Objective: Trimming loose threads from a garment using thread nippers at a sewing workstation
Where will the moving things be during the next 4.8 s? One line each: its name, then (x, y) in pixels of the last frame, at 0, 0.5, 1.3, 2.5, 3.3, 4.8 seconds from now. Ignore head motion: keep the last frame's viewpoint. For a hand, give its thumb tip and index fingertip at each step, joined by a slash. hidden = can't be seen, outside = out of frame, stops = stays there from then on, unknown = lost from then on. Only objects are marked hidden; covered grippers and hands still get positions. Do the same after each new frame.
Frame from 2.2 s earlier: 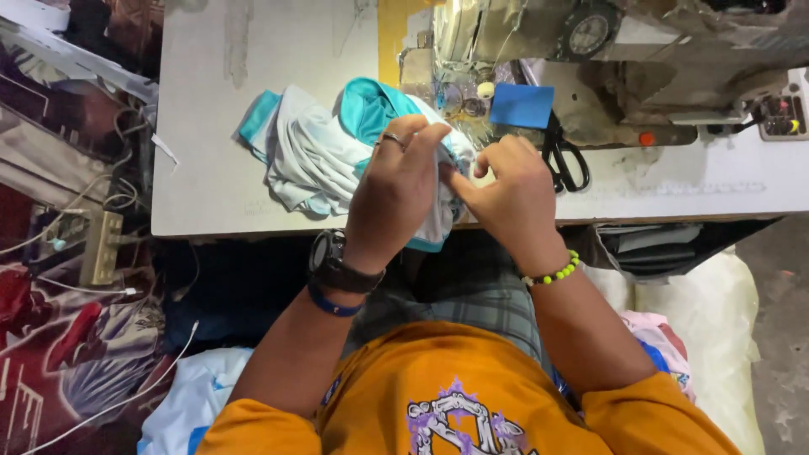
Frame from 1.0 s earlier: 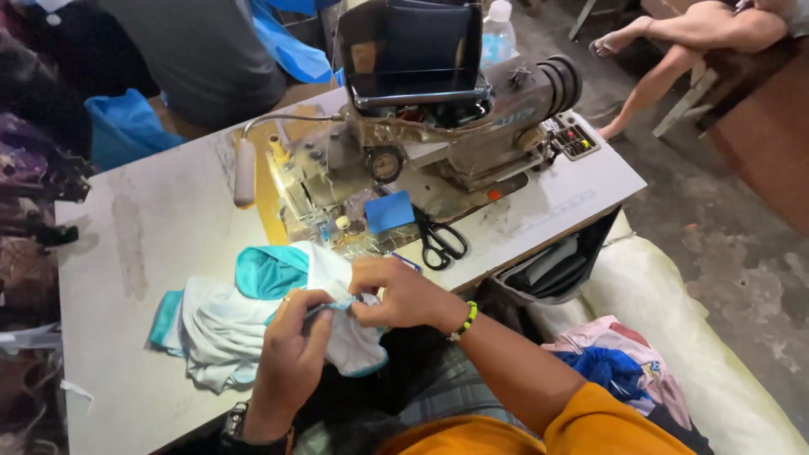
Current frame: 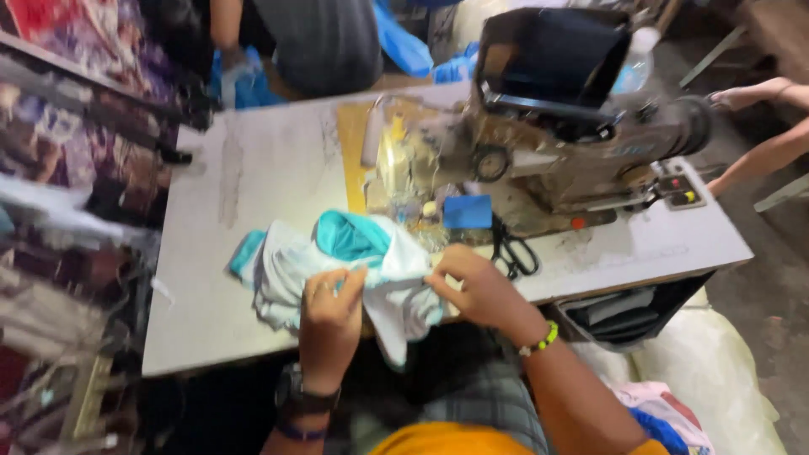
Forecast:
white shirt with turquoise collar and cuffs: (341, 278) (330, 266) (350, 264) (333, 270) stops
left hand: (354, 282)/(364, 268) (396, 249)/(389, 246) (420, 268)/(407, 259) (398, 263)/(400, 263) (398, 276)/(394, 274) (383, 285)/(378, 277)
right hand: (429, 275)/(444, 283) (414, 253)/(420, 246) (457, 227)/(450, 228) (429, 260)/(442, 275) (422, 267)/(445, 278) (421, 269)/(435, 279)

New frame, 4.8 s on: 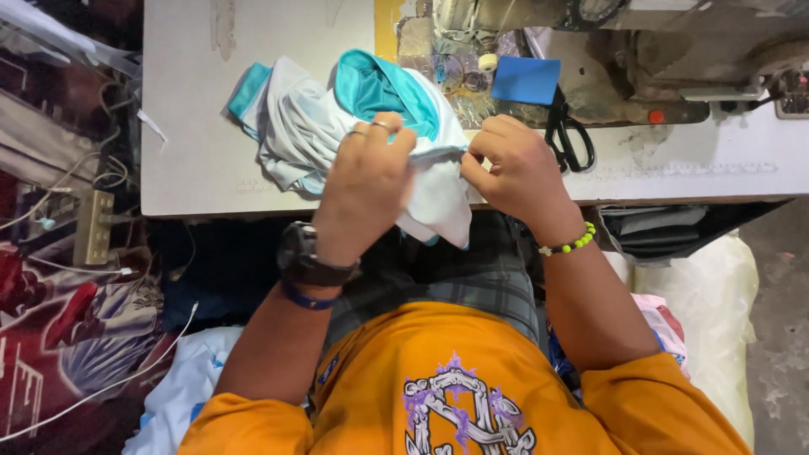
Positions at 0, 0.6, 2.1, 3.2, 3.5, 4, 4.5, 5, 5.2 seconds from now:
left hand: (417, 163)/(414, 151) (315, 123)/(328, 116) (411, 160)/(427, 119) (429, 148)/(424, 147) (386, 178)/(364, 169) (420, 154)/(408, 146) (522, 240)/(525, 208) (445, 140)/(436, 132) (441, 142)/(440, 137)
right hand: (465, 150)/(480, 166) (477, 144)/(507, 148) (496, 121)/(536, 152) (491, 122)/(489, 72) (501, 116)/(512, 124) (469, 140)/(465, 122) (495, 113)/(479, 120) (476, 151)/(467, 139) (490, 143)/(484, 112)

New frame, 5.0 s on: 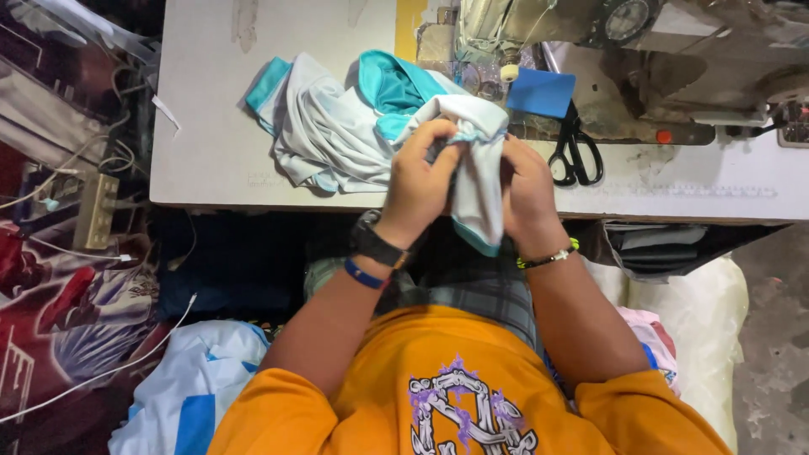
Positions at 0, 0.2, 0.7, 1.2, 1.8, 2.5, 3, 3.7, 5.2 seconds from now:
white shirt with turquoise collar and cuffs: (382, 133) (369, 134) (363, 133) (376, 135) stops
left hand: (464, 148)/(457, 139) (462, 149)/(462, 145) (509, 159)/(508, 159) (462, 141)/(455, 136) (440, 159)/(436, 149) (431, 163)/(433, 157) (434, 161)/(429, 160) (429, 139)/(434, 135) (422, 144)/(430, 166)
right hand: (491, 161)/(482, 148) (507, 153)/(502, 123) (488, 153)/(491, 155) (483, 153)/(490, 153) (472, 148)/(476, 152) (489, 145)/(492, 161) (469, 156)/(477, 168) (478, 139)/(482, 139) (474, 147)/(479, 145)

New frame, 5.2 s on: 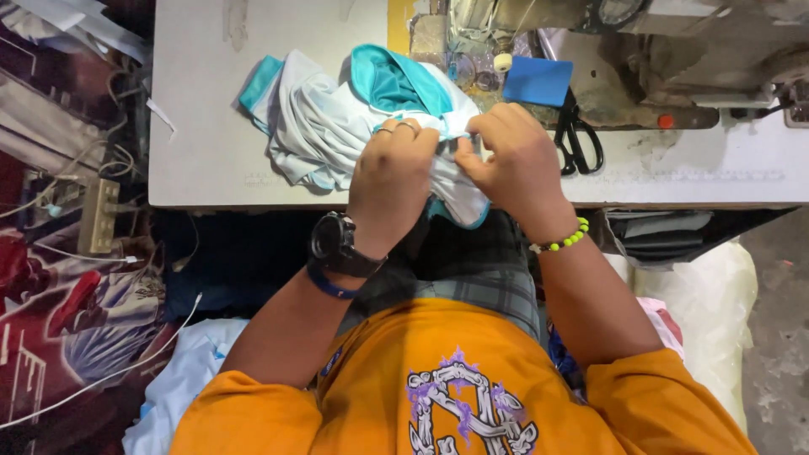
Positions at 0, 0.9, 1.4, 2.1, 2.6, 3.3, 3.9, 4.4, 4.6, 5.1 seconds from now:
left hand: (415, 135)/(424, 158) (451, 159)/(440, 155) (456, 157)/(446, 123) (476, 150)/(485, 134) (467, 145)/(474, 140) (447, 137)/(447, 143) (449, 152)/(443, 148) (444, 158)/(442, 161) (450, 141)/(453, 139) (454, 160)/(445, 143)
right hand: (470, 136)/(474, 135) (496, 126)/(493, 140) (510, 120)/(515, 136) (504, 143)/(501, 146) (483, 137)/(499, 115) (492, 131)/(495, 143) (478, 130)/(482, 135) (468, 149)/(467, 154) (470, 145)/(478, 136) (472, 139)/(483, 148)

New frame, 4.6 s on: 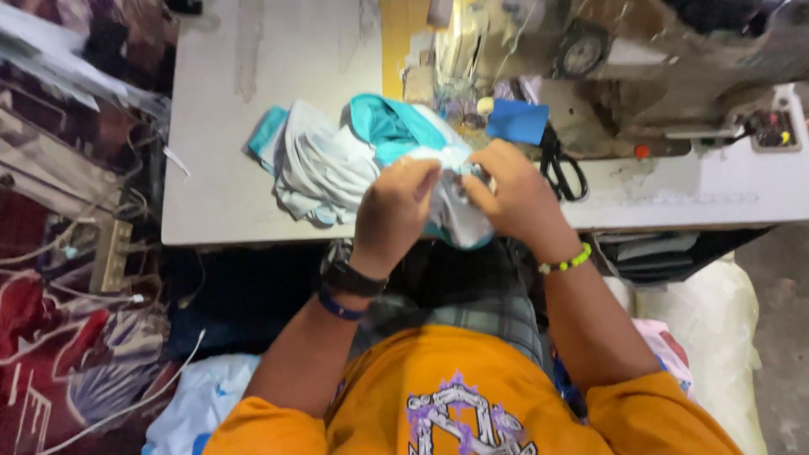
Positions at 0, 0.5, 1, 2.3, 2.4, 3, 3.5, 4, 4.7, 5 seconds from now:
left hand: (440, 176)/(443, 174) (445, 193)/(436, 178) (422, 175)/(431, 180) (410, 195)/(411, 191) (425, 193)/(429, 191) (426, 194)/(430, 206) (431, 176)/(431, 197) (425, 209)/(415, 194) (455, 176)/(456, 156) (485, 244)/(474, 224)
right hand: (460, 179)/(466, 171) (461, 174)/(472, 181) (472, 178)/(481, 175) (517, 168)/(548, 176) (508, 168)/(538, 178) (504, 170)/(535, 184) (514, 171)/(532, 198) (518, 149)/(502, 133) (467, 162)/(465, 165) (497, 150)/(490, 168)

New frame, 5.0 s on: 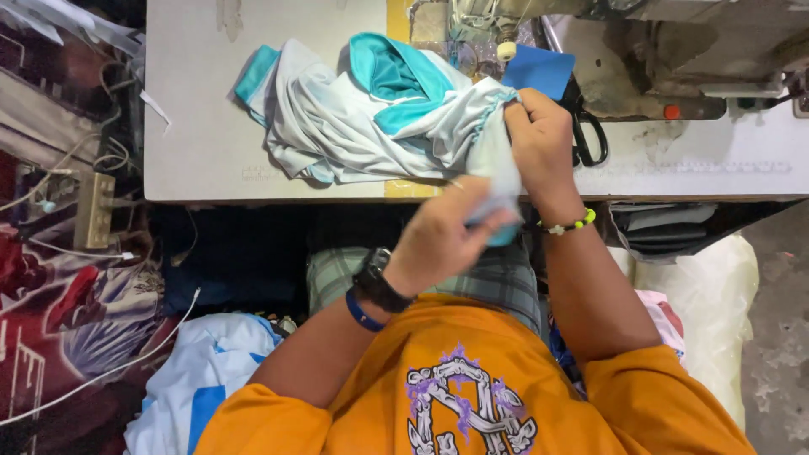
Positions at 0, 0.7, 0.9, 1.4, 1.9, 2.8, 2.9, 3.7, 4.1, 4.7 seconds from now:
left hand: (498, 211)/(488, 189) (454, 138)/(459, 128) (450, 133)/(458, 130) (459, 154)/(459, 140) (449, 174)/(461, 131) (474, 151)/(476, 143) (480, 152)/(477, 143) (457, 146)/(457, 140) (468, 153)/(464, 146) (463, 157)/(462, 153)
right hand: (516, 106)/(507, 126) (516, 131)/(514, 116) (501, 130)/(504, 105) (499, 153)/(499, 163) (528, 134)/(525, 157) (527, 138)/(528, 163) (523, 141)/(524, 165) (513, 144)/(517, 169) (518, 142)/(522, 166) (503, 151)/(508, 174)

